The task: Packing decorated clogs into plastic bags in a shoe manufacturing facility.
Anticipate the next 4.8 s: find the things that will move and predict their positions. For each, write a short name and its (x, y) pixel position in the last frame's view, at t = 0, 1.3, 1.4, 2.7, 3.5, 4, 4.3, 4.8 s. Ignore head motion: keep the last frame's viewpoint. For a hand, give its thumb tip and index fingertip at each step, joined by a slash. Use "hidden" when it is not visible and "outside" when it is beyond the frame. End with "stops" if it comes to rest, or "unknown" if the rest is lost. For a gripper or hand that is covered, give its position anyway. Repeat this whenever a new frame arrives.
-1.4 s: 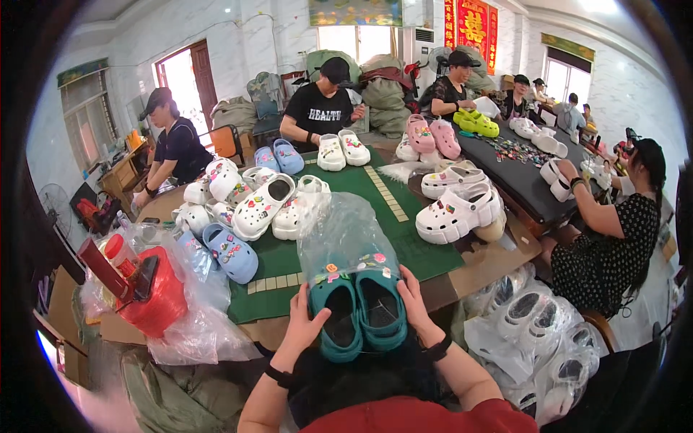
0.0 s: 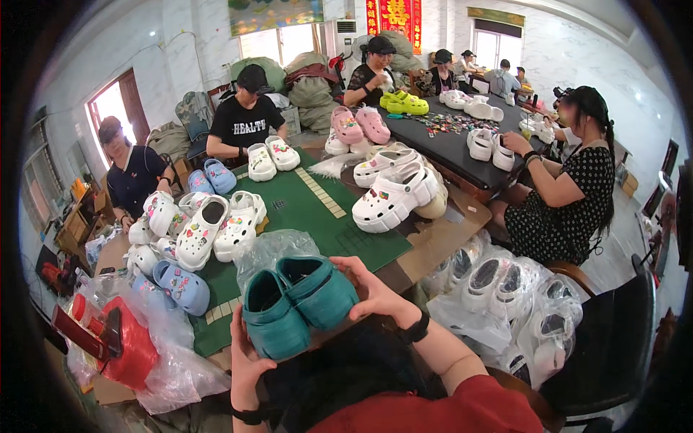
pair of teal clogs: (298, 303) (298, 319) (297, 317) (292, 321) stops
clear plastic bag: (276, 258) (268, 267) (269, 265) (271, 269) (267, 274) (262, 272) (267, 277) (271, 280)
left hand: (278, 368)/(240, 305) (258, 313)/(252, 308) (259, 313)/(254, 309) (276, 326)/(267, 325) (256, 320)/(256, 320) (296, 313)/(275, 295) (283, 304)/(273, 299) (272, 354)/(265, 334)
right hand: (350, 322)/(332, 259) (325, 285)/(329, 272) (323, 282)/(326, 269) (333, 268)/(336, 267) (328, 292)/(327, 286) (322, 292)/(329, 290) (324, 299)/(327, 295) (337, 308)/(335, 287)

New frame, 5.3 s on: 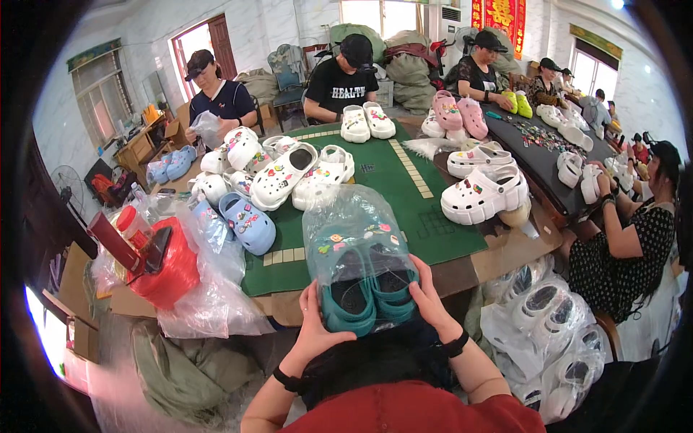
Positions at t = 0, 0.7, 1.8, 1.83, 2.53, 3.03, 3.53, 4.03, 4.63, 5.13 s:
pair of teal clogs: (363, 279) (367, 272) (361, 267) (358, 267) (353, 245) (353, 245) (353, 245) (353, 245) (357, 243) (572, 265)
clear plastic bag: (355, 236) (360, 235) (351, 240) (349, 239) (354, 248) (352, 248) (352, 248) (352, 250) (361, 246) (562, 271)
left hand: (355, 337)/(311, 280) (356, 322)/(320, 280) (343, 308)/(312, 277) (340, 307)/(310, 277) (336, 304)/(321, 305) (344, 291)/(330, 280) (343, 289)/(320, 297) (338, 301)/(322, 298) (310, 297)/(309, 288) (315, 296)/(313, 294)
right hand: (407, 285)/(411, 256) (421, 267)/(421, 258) (397, 301)/(415, 249) (398, 301)/(413, 249) (392, 287)/(410, 281) (384, 286)/(408, 284) (398, 291)/(414, 273) (348, 307)/(355, 262) (357, 307)/(362, 283) (538, 295)/(564, 275)

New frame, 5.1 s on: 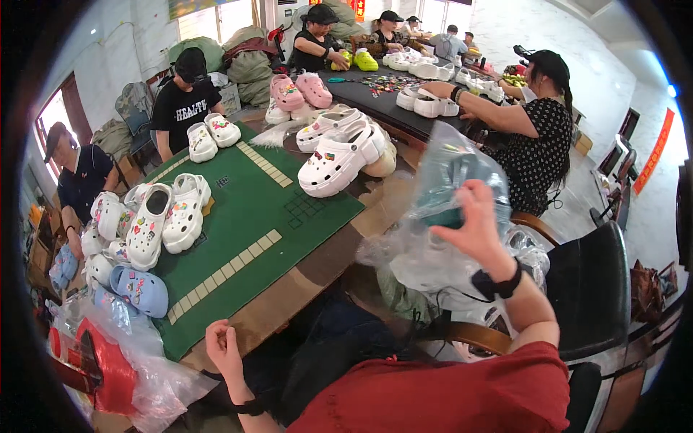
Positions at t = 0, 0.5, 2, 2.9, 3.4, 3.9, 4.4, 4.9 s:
pair of teal clogs: (460, 189) (513, 237) (510, 255) stops
clear plastic bag: (449, 200) (513, 231) (510, 250) stops
white platform clog with dark charms: (340, 159) (340, 159) (252, 208) (215, 296) (214, 289) (204, 297) (199, 296) (158, 314)
white platform clog with pastel charms: (328, 127) (328, 127) (328, 127) (286, 205) (251, 260) (192, 282) stops
clear plastic bag: hidden hidden hidden (211, 286) (220, 279) (220, 279) (222, 285) (253, 308)
left hand: (229, 330)/(226, 329) (235, 326)/(233, 328) (243, 327)/(237, 328) (271, 316)/(236, 298) (261, 340)/(237, 325) (263, 331)/(239, 319) (267, 323)/(226, 301) (246, 345)/(198, 308)
right hand: (438, 231)/(456, 201) (487, 267)/(504, 250) (264, 211)/(276, 185) (292, 232)/(304, 198) (294, 277)/(291, 250) (284, 262)/(274, 227) (240, 290)/(240, 283) (287, 278)/(276, 267)

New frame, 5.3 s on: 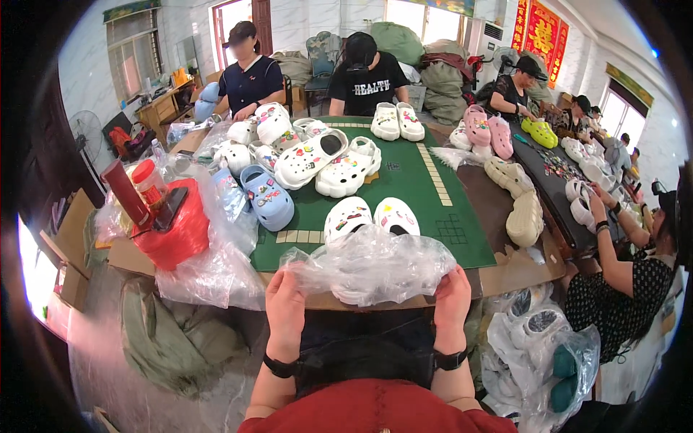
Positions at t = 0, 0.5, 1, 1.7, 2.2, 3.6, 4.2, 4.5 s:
white platform clog with dark charms: (349, 233) (349, 233) (349, 233) (349, 233) (349, 233) (349, 233) (354, 240) (376, 243)
white platform clog with pastel charms: (397, 229) (397, 229) (397, 229) (397, 229) (397, 229) (397, 229) (404, 234) (422, 234)
clear plastic bag: (370, 266) (370, 274) (379, 294) (351, 264) (351, 266) (357, 215) (360, 193) (346, 192)
left hand: (291, 272)/(296, 263) (290, 291)/(275, 284) (341, 291)/(332, 250) (266, 223)/(260, 206) (288, 223)/(293, 194) (347, 266)/(352, 245) (318, 194)/(316, 189) (313, 196)/(310, 187)
right hand: (451, 268)/(446, 260) (434, 283)/(445, 257) (434, 297)/(433, 252) (439, 298)/(441, 266) (407, 261)/(405, 222) (412, 198)/(413, 193) (357, 267)/(389, 256) (396, 263)/(406, 257)

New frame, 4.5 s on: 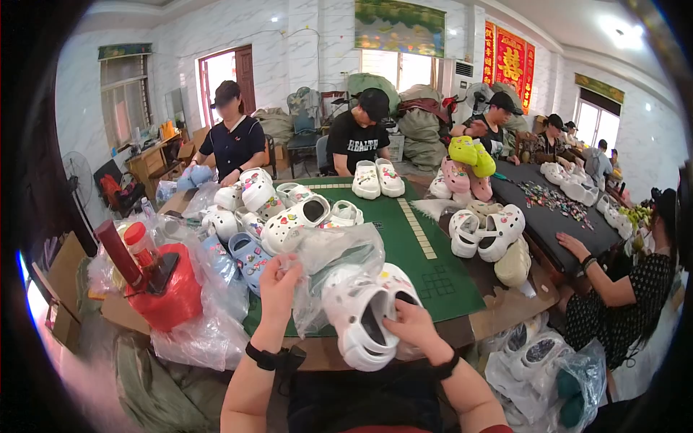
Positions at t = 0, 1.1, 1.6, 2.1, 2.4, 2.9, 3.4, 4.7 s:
white platform clog with dark charms: (357, 316) (414, 375) (386, 354) (367, 350) (356, 342) (363, 326) (342, 298) (342, 294)
white platform clog with pastel charms: (401, 303) (429, 331) (420, 325) (410, 318) (402, 319) (412, 316) (391, 293) (388, 289)
clear plastic bag: (330, 260) (366, 286) (349, 289) (359, 297) (357, 302) (383, 301) (364, 306) (367, 308)
left hand: (299, 266)/(296, 257) (350, 303)/(346, 289) (361, 340)/(377, 323) (364, 344)/(381, 320) (389, 364)/(416, 344) (354, 356)/(374, 344) (311, 351)/(323, 342) (299, 348)/(296, 321)
right hand: (384, 322)/(394, 315) (449, 371)/(438, 357) (411, 359)/(424, 350) (395, 360)/(403, 344) (390, 359)/(395, 341) (389, 339)/(396, 317) (366, 307)/(379, 289) (449, 335)/(452, 320)

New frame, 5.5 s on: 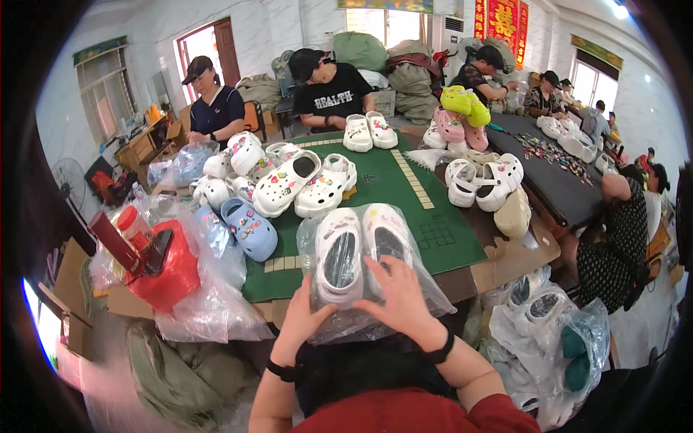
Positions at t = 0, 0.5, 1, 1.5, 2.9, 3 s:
white platform clog with dark charms: (339, 255) (338, 257) (341, 252) (467, 262) (556, 291) (556, 291)
white platform clog with pastel charms: (388, 247) (386, 252) (385, 243) (504, 278) (543, 262) (543, 262)
clear plastic bag: (366, 268) (362, 267) (359, 264) (470, 277) (548, 276) (548, 276)
left hand: (335, 308)/(309, 273) (324, 312)/(308, 278) (312, 314)/(308, 277) (314, 310)/(308, 281) (319, 312)/(315, 291) (320, 313)/(316, 293)
right hand: (363, 299)/(373, 260) (343, 310)/(348, 274) (351, 312)/(353, 291) (461, 306)/(483, 296) (457, 218)/(471, 196) (456, 210)/(469, 187)

